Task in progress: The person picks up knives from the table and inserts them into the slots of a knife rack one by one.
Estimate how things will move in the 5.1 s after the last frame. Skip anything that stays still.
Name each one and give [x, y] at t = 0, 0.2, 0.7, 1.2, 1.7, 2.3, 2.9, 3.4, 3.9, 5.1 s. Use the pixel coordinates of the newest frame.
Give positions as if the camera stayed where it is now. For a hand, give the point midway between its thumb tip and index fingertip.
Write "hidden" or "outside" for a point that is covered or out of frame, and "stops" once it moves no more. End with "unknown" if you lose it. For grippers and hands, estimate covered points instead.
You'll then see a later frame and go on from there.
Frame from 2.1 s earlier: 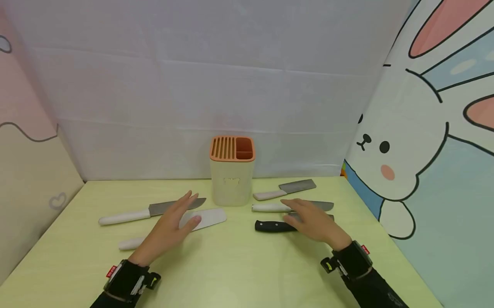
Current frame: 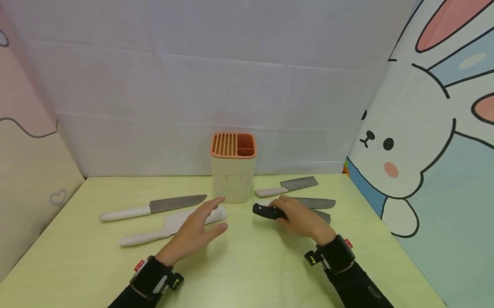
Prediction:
black-handled knife: [279, 215] [279, 211] [277, 203] [269, 195] [258, 192] [248, 195] [240, 198] [240, 199] stops
left hand: [225, 212] [223, 210] [220, 201] [219, 188] [215, 184] [218, 186] [217, 184] [226, 175] [238, 170] [243, 175]
right hand: [271, 214] [270, 209] [267, 202] [261, 192] [251, 183] [246, 183] [238, 187] [238, 187] [236, 189] [234, 190]

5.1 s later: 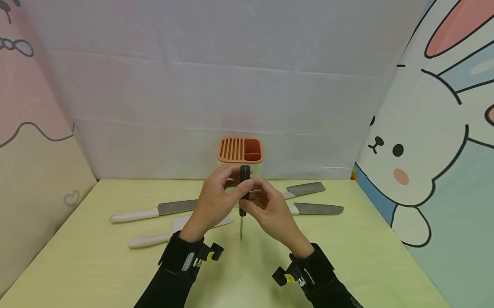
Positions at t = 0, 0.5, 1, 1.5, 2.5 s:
black-handled knife: [243, 205] [244, 206] [243, 193] [243, 161] [244, 106]
left hand: [249, 179] [248, 178] [247, 163] [248, 123] [253, 60]
right hand: [241, 194] [241, 194] [249, 189] [259, 183] [263, 181]

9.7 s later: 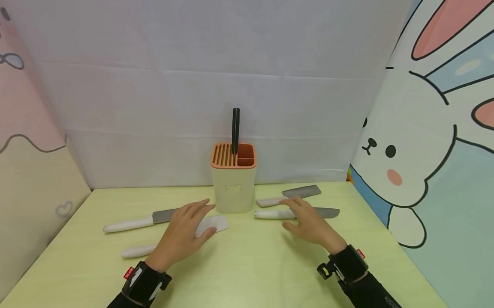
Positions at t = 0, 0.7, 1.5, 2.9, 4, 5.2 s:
white-handled knife with gray blade: [294, 214] [294, 214] [296, 214] [291, 215] [266, 218] [237, 200]
right hand: [281, 213] [277, 214] [276, 215] [274, 213] [254, 215] [242, 187]

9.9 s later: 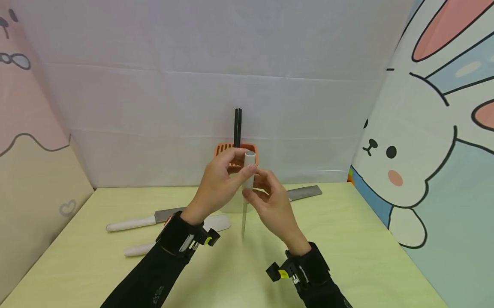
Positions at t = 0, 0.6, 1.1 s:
white-handled knife with gray blade: [247, 193] [246, 177] [239, 158]
left hand: [252, 162] [250, 138] [243, 114]

